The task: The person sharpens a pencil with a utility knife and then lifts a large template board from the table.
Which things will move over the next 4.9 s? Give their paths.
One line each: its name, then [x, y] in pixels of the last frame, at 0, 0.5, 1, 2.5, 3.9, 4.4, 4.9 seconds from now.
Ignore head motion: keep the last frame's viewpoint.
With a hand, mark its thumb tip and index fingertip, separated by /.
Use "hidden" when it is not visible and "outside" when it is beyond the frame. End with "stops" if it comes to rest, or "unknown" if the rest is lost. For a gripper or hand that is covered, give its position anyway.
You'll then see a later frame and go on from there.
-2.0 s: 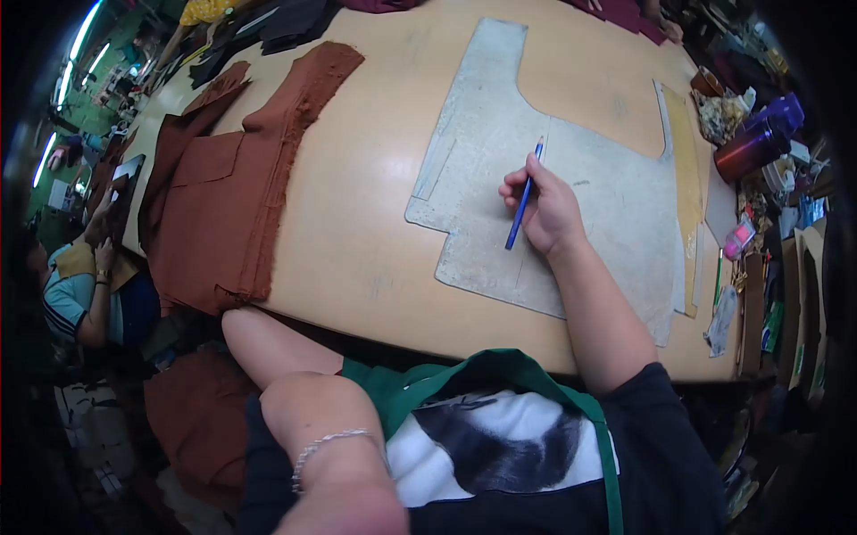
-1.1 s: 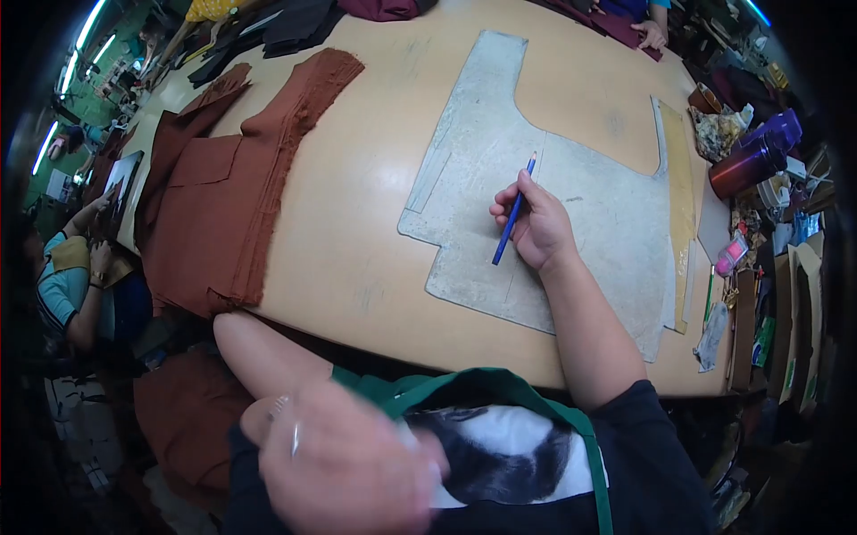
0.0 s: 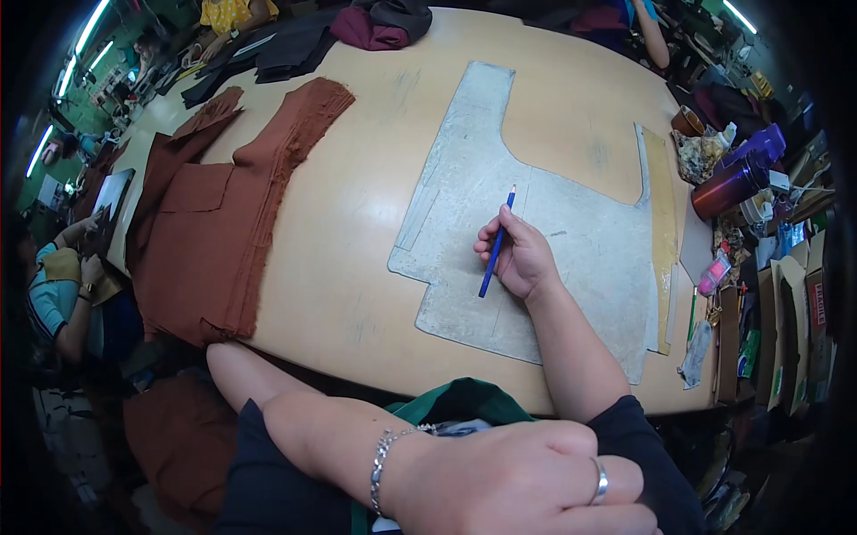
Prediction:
left hand: outside [620, 534]/outside outside [333, 512]/[375, 501] [398, 377]/[397, 376] [403, 373]/[402, 372] [404, 373]/[405, 372]
right hand: [507, 205]/[494, 227] [505, 205]/[492, 227] [503, 205]/[491, 226] [487, 212]/[475, 223] [475, 225]/[472, 229] stops

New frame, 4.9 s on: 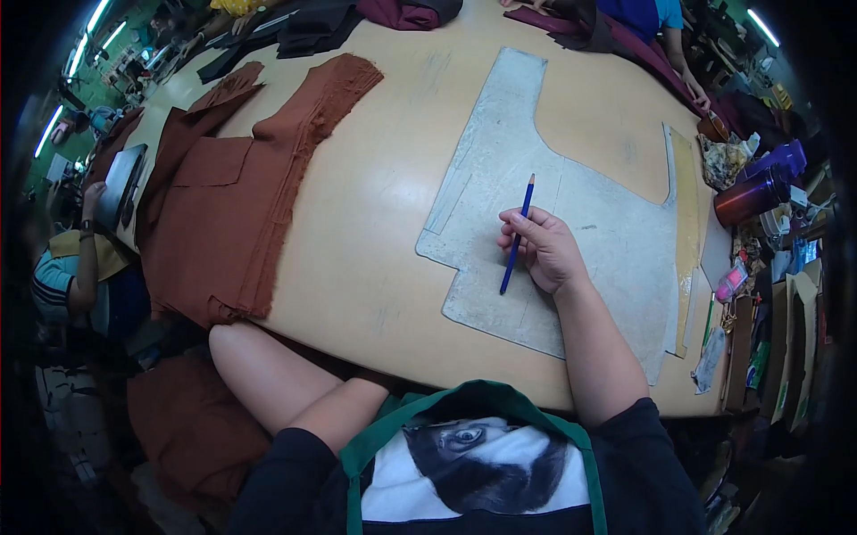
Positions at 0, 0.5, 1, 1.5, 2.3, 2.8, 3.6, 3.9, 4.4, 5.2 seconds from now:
blue pencil: [518, 234] [519, 236] [564, 219] [563, 217] [550, 233] [509, 251] [485, 279] [473, 325] [484, 330] [490, 336]
yellow and black utility knife: hidden hidden [298, 220] [298, 220] [312, 235] [553, 377] [574, 392] [521, 380] [551, 355] [593, 358]
left hand: [420, 360]/[421, 359] [420, 362]/[421, 361] [407, 359]/[409, 357] [404, 367]/[408, 366] [300, 230]/[316, 221] [559, 350]/[591, 348] [489, 269]/[494, 258] [475, 315]/[486, 299] [486, 333]/[500, 309] [490, 342]/[507, 321]
right hand: [514, 214]/[505, 217] [514, 216]/[508, 220] [573, 191]/[561, 200] [570, 189]/[560, 198] [538, 219]/[545, 206] [608, 315]/[571, 303] [578, 362]/[565, 355] [524, 401]/[510, 371] [556, 367]/[554, 334] [609, 352]/[594, 332]

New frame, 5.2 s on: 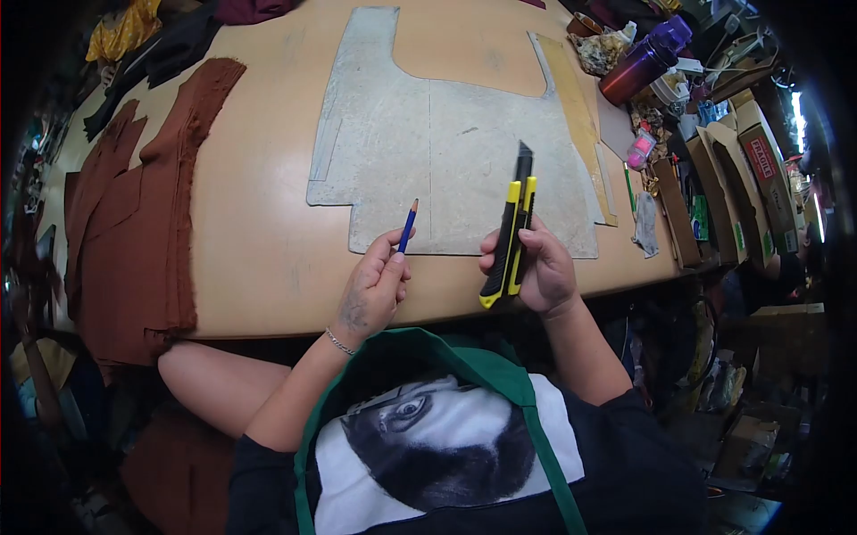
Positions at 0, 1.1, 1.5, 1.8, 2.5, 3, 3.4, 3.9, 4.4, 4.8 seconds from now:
blue pencil: [400, 251] [421, 257] [418, 255] [387, 259] [377, 269] [378, 273] stops
yellow and black utility knife: [512, 233] [507, 241] [488, 241] [447, 258] [446, 263] stops
left hand: [401, 256]/[413, 233] [421, 258]/[429, 222] [419, 250]/[426, 216] [399, 249]/[400, 214] [397, 261]/[402, 245] [396, 261]/[403, 245] [394, 260]/[399, 253] [398, 257]/[396, 266] [398, 263]/[404, 252] [401, 263]/[402, 273]
right hand: [526, 222]/[503, 211] [510, 238]/[491, 231] [482, 265]/[477, 242] [444, 291]/[451, 232] [445, 289]/[449, 235] [443, 295]/[448, 244] stops

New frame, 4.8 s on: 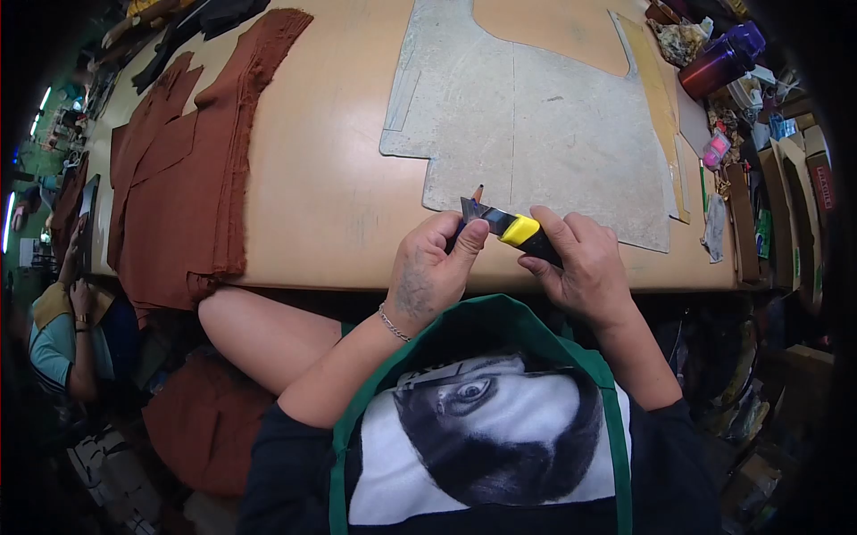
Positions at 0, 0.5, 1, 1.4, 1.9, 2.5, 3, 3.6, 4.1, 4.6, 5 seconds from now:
left hand: [484, 224]/[481, 236] [486, 224]/[488, 207] [482, 226]/[491, 225] [484, 225]/[494, 231] [486, 227]/[481, 242] [483, 220]/[492, 236] [472, 223]/[492, 203] [479, 228]/[485, 220] [484, 229]/[490, 213] [480, 227]/[481, 233] [477, 223]/[481, 227]

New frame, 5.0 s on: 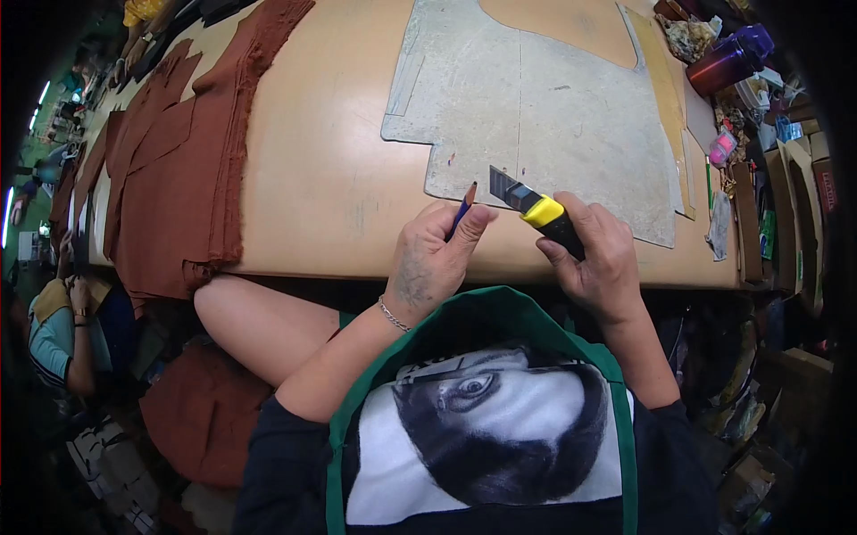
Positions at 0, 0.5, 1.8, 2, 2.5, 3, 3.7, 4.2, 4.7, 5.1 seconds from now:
yellow and black utility knife: [550, 219] [531, 235] [532, 233] [534, 232] [532, 236] [532, 230] [531, 236] [527, 237] [527, 235] [528, 227]
left hand: [483, 211]/[485, 215] [469, 219]/[485, 192] [486, 218]/[483, 199] [486, 218]/[480, 195] [491, 222]/[485, 199] [484, 215]/[474, 245] [464, 216]/[486, 205] [475, 223]/[488, 203] [477, 219]/[478, 220] [475, 210]/[475, 222]
right hand: [540, 245]/[559, 197] [529, 261]/[542, 216] [529, 259]/[543, 215] [530, 259]/[544, 215] [530, 261]/[542, 218] [531, 253]/[546, 208] [529, 261]/[541, 216] [527, 262]/[538, 217] [527, 261]/[540, 215] [525, 252]/[540, 205]

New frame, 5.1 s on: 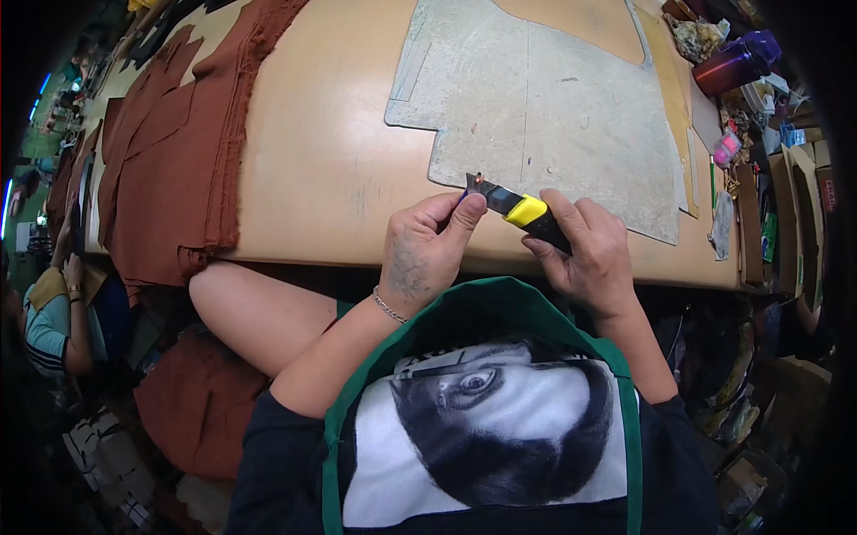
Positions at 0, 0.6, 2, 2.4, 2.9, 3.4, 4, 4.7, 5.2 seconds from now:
blue pencil: [449, 218] [439, 223] [443, 224] [444, 243] [421, 230] [422, 227] [419, 230] [439, 241] [426, 229]
yellow and black utility knife: [534, 217] [527, 222] [519, 226] [610, 153] [507, 220] [502, 223] [500, 219] [552, 169] [496, 226]
left hand: [482, 197]/[480, 209] [453, 200]/[465, 177] [468, 206]/[472, 228] [470, 219]/[468, 239] [444, 216]/[455, 191] [449, 206]/[461, 209] [438, 210]/[448, 183] [448, 220]/[464, 232] [447, 216]/[461, 195]
right hand: [531, 242]/[548, 194] [523, 246]/[537, 201] [519, 250]/[534, 205] [581, 181]/[602, 152] [506, 249]/[519, 203] [505, 244]/[519, 200] [502, 245]/[516, 203] [542, 198]/[560, 168] [499, 253]/[513, 213]

